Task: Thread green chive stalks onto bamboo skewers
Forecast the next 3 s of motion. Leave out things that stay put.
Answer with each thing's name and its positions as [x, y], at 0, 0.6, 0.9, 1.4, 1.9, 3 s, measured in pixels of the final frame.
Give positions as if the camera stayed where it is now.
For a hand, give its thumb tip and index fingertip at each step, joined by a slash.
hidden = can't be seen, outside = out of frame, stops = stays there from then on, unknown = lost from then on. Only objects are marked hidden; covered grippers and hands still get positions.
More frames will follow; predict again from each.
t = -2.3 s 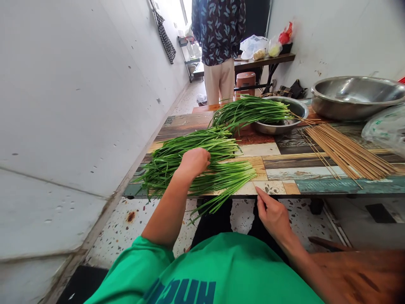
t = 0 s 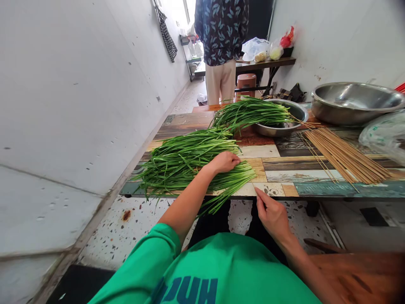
left hand: [238, 161]/[239, 165] [234, 159]/[236, 159] [236, 159]/[238, 159] [236, 160]/[239, 159] [236, 159]/[239, 158] [246, 158]/[241, 163]

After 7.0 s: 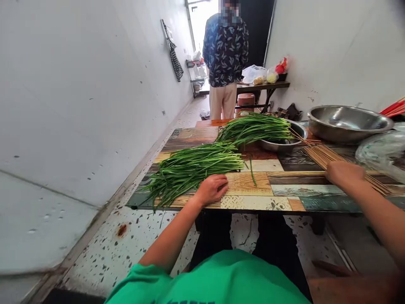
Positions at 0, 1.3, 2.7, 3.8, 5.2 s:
thin bamboo skewer: hidden [292, 174] [290, 170] [254, 187] [252, 196]
left hand: [228, 187]/[230, 183] [215, 180]/[216, 182] [213, 178]/[211, 159] [223, 161]/[226, 160] [237, 176]/[236, 179]

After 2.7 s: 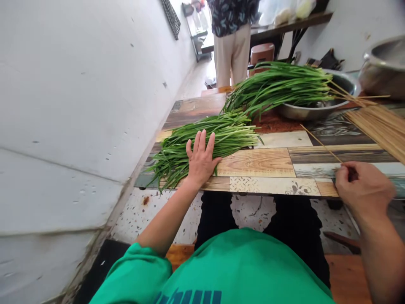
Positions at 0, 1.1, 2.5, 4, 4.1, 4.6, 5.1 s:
thin bamboo skewer: [323, 145] [271, 168] [268, 179] [266, 177] [266, 177] [266, 170] [263, 172]
small bunch of chive stalks: hidden hidden hidden [222, 156] [222, 156] [229, 164] [232, 168]
left hand: [220, 157]/[216, 135] [232, 136]/[236, 135] [249, 155]/[248, 158] [250, 154]/[252, 152] [250, 154]/[252, 154] [258, 164]/[258, 165] [232, 141]/[233, 140]
right hand: [343, 167]/[341, 167] [286, 194]/[280, 181] [283, 207]/[274, 194] [277, 202]/[268, 189] [276, 203]/[267, 189] [274, 191]/[266, 180] [273, 196]/[266, 184]

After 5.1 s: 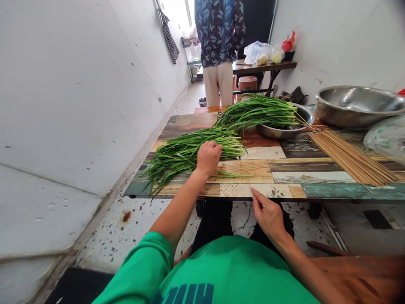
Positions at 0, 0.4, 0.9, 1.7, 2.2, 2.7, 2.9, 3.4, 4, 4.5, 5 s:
small bunch of chive stalks: [221, 175] [227, 175] [223, 178] [225, 177] [225, 177] [225, 177] [225, 176] [228, 174] [227, 177] [231, 177] [231, 177]
left hand: [222, 152]/[222, 151] [232, 155]/[233, 157] [234, 160]/[235, 161] [235, 159]/[237, 160] [236, 159]/[238, 160] [236, 161]/[240, 160] [240, 167]/[245, 168] [227, 180]/[223, 170] [228, 154]/[228, 155] [238, 158]/[240, 160] [238, 157]/[241, 157]

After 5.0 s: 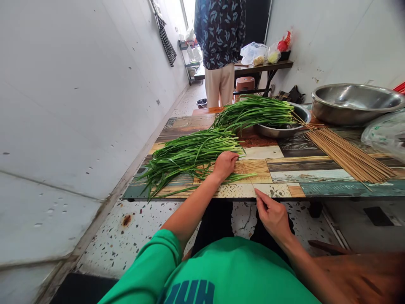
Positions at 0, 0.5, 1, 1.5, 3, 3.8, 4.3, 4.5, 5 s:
left hand: [237, 158]/[240, 158] [237, 158]/[240, 158] [240, 162]/[243, 163] [238, 164]/[240, 166] [238, 159]/[240, 158] stops

